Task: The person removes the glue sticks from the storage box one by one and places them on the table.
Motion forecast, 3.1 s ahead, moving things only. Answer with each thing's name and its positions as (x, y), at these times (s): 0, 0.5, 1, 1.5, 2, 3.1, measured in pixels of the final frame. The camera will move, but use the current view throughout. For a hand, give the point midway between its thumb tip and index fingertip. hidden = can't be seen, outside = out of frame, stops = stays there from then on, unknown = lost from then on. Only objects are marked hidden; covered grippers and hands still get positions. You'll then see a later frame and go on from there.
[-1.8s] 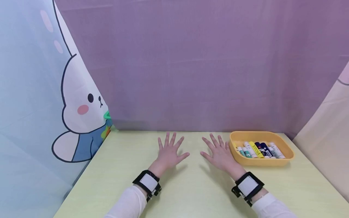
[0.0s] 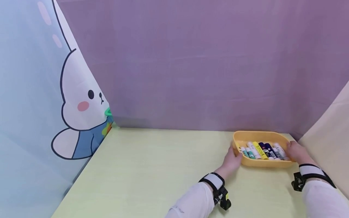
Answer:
orange plastic storage box with glue sticks: (264, 150) (265, 149) (257, 152) (246, 154) (237, 159) (238, 160)
left hand: (236, 149) (238, 151) (230, 154) (219, 157) (211, 162) (205, 160)

